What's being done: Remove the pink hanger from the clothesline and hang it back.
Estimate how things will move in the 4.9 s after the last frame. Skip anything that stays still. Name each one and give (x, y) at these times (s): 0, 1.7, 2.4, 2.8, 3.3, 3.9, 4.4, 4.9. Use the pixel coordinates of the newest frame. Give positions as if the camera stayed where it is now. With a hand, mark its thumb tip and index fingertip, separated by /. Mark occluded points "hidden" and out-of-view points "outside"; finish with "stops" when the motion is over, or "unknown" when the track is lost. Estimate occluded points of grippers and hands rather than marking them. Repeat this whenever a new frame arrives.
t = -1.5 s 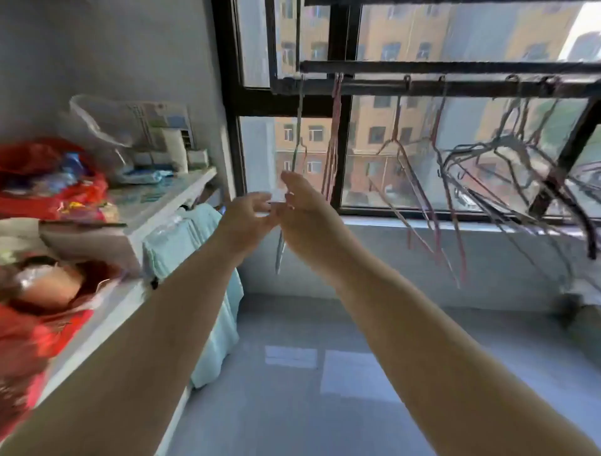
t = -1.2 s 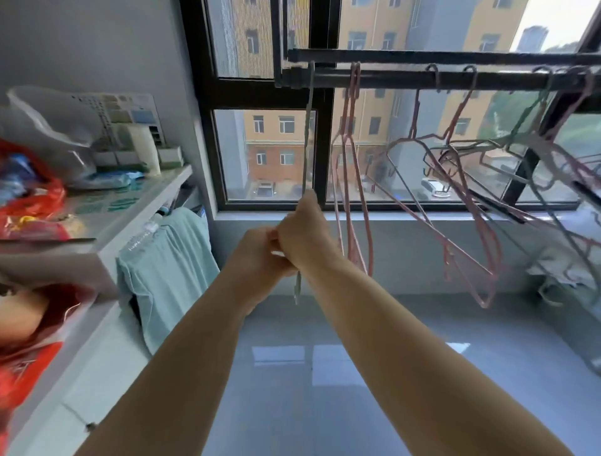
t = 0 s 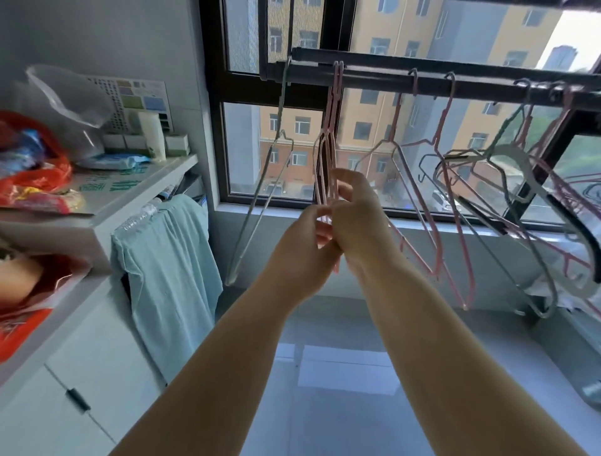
pink wire hanger: (325, 183) (330, 182) (307, 331) (262, 335) (323, 238) (333, 188) (328, 198) (328, 198)
pink wire hanger: (332, 169) (332, 169) (332, 169) (332, 169) (332, 169) (332, 169) (332, 169) (403, 201)
left hand: (339, 236)/(342, 215) (313, 239)/(303, 202) (271, 313)/(281, 309) (252, 330)/(270, 323) (318, 216)/(344, 205) (330, 151)/(350, 150) (374, 153)/(361, 116) (398, 186)/(400, 193)
right hand: (339, 210)/(328, 170) (318, 172)/(315, 175) (410, 329)/(391, 328) (352, 390)/(337, 363) (301, 417)/(315, 334) (372, 378)/(392, 350) (369, 365)/(385, 340) (398, 362)/(411, 332)

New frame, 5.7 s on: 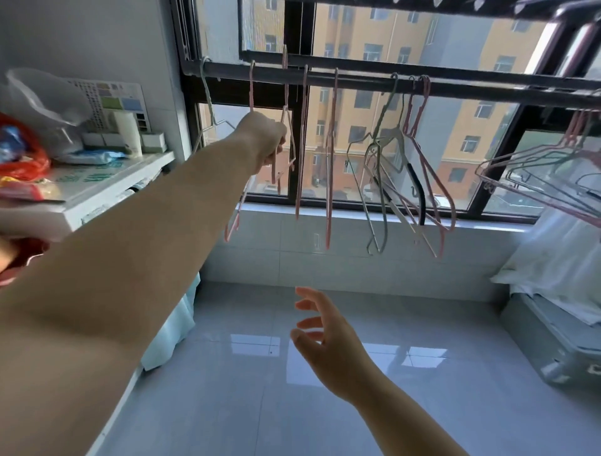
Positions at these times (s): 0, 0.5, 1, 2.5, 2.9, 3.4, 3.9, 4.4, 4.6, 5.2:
pink wire hanger: (284, 146) (275, 143) (282, 153) (281, 312) (271, 292) (269, 184) (266, 165) (271, 173) stops
pink wire hanger: (300, 155) (300, 155) (300, 155) (300, 155) (300, 155) (300, 155) (300, 155) (302, 171) (294, 166) (295, 181)
left hand: (283, 127)/(288, 135) (275, 126)/(283, 132) (281, 132)/(288, 138) (231, 353)/(234, 328) (267, 370)/(263, 331) (243, 251)/(248, 247) (251, 212)/(256, 212) (292, 187)/(287, 158) (288, 193)/(286, 172) (273, 250)/(278, 222)
right hand: (290, 324)/(293, 284) (275, 312)/(280, 279) (283, 324)/(288, 291) (295, 333)/(276, 333) (264, 293)/(248, 287) (249, 182)/(243, 177) (254, 161)/(247, 163) (301, 195)/(309, 189) (303, 177)/(293, 182) (292, 180)/(283, 191)

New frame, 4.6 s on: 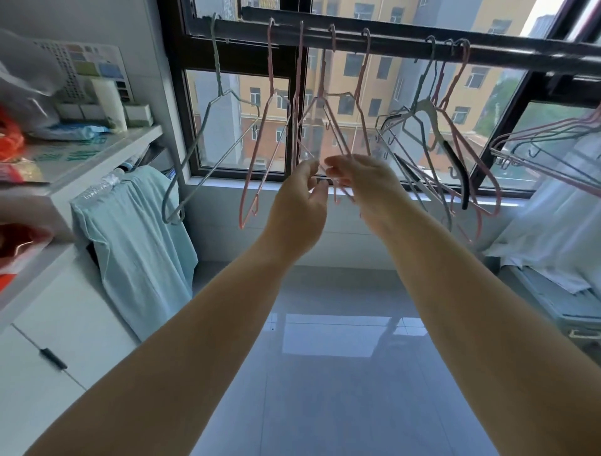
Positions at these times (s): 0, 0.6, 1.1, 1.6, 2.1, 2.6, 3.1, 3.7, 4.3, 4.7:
pink wire hanger: (327, 146) (322, 162) (322, 293) (304, 347) (301, 287) (332, 194) (332, 143) (351, 154) stops
pink wire hanger: (357, 141) (357, 141) (357, 141) (357, 141) (357, 141) (357, 141) (357, 141) (358, 163) (394, 130) (408, 125)
left hand: (323, 176)/(317, 153) (305, 240)/(307, 208) (278, 309)/(268, 266) (254, 332)/(266, 335) (294, 299)/(310, 288) (326, 161)/(338, 152) (325, 114)/(337, 109) (372, 149)/(359, 137) (408, 134)/(405, 128) (413, 124)/(412, 115)
right hand: (335, 158)/(323, 163) (320, 160)/(307, 173) (397, 299)/(384, 310) (432, 320)/(442, 304) (339, 388)/(339, 357) (375, 348)/(373, 326) (395, 315)/(395, 294) (400, 308)/(396, 289) (417, 321)/(414, 302) (415, 328)/(411, 310)

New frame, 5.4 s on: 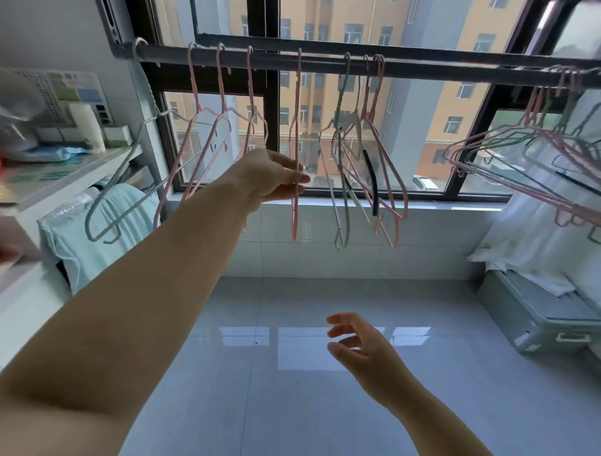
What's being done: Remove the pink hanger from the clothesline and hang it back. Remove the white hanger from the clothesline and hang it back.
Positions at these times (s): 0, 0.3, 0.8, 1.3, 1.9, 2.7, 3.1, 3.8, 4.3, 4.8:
green wire hanger: (336, 183) (336, 183) (345, 179) (320, 181) (316, 180) stops
white hanger with black grips: (360, 165) (360, 165) (360, 165) (360, 165) (360, 165) (358, 157) (351, 131) (343, 337) (346, 330) (357, 335)
left hand: (300, 175)/(303, 170) (306, 165)/(293, 130) (368, 212)/(359, 205) (333, 203)/(337, 199) (331, 200)/(314, 187) (368, 178)/(368, 169) (361, 128)/(366, 131) (285, 349)/(300, 349) (249, 373)/(272, 363) (246, 348)/(265, 343)
right hand: (328, 340)/(324, 319) (343, 322)/(338, 301) (386, 291)/(378, 274) (315, 242)/(315, 218) (324, 232)/(328, 208) (410, 272)/(410, 253) (424, 285)/(418, 265) (435, 337)/(423, 321) (438, 327)/(432, 308) (442, 333)/(449, 347)

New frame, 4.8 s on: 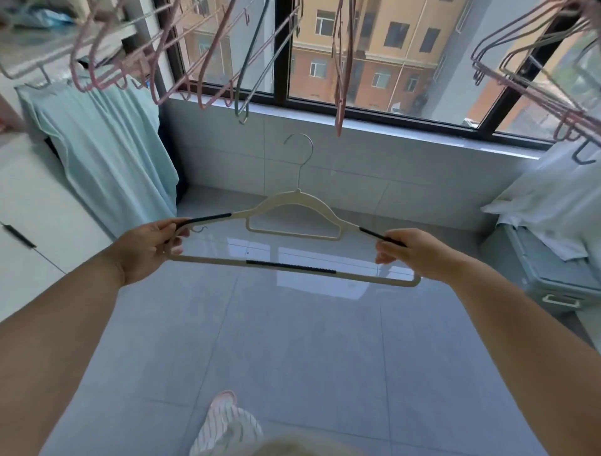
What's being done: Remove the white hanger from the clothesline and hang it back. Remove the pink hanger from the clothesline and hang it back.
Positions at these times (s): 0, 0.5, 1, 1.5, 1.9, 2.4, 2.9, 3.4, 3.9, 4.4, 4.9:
white hanger with black grips: (293, 235) (309, 209) (294, 90) outside (285, 46) stops
pink wire hanger: (302, 13) (302, 13) (302, 13) (302, 13) (302, 13) (329, 11) (329, 22) (298, 181) (297, 243) (317, 248) (324, 206)
left hand: (176, 226)/(196, 225) (271, 211)/(265, 200) (225, 200)/(231, 198) (217, 168)/(224, 163) (288, 172)/(283, 129) (347, 56)/(343, 41) outside (284, 132)/(297, 134) (189, 208)/(203, 203) (195, 244)/(193, 248) (266, 213)/(274, 215)
right hand: (376, 244)/(378, 257) (357, 226)/(332, 234) (325, 96)/(300, 96) outside outside/(289, 8) (417, 105)/(409, 90) (411, 139)/(406, 121) (406, 200)/(403, 187) (374, 261)/(380, 243) (409, 248)/(395, 259) (367, 249)/(344, 236)

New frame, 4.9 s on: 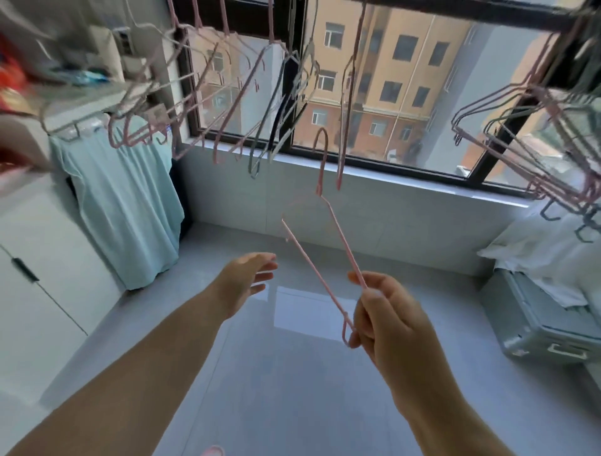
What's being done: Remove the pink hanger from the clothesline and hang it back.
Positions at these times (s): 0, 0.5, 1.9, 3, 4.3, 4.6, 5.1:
pink wire hanger: (324, 254) (320, 123) (314, 120) stops
pink wire hanger: (347, 118) (347, 118) (339, 105) (389, 118) stops
pink wire hanger: hidden hidden hidden (552, 126) (513, 84) (460, 160) (403, 236)
left hand: (270, 255)/(277, 258) (250, 224)/(261, 228) (326, 188)/(325, 177) (459, 237)/(464, 233) (530, 85)/(531, 96) (441, 151)/(432, 147) (334, 230)/(338, 236)
right hand: (362, 294)/(341, 282) (324, 155)/(313, 140) (345, 131)/(332, 132) (461, 180)/(461, 169) (525, 103)/(514, 88) (495, 165)/(480, 157) (511, 247)/(502, 240)

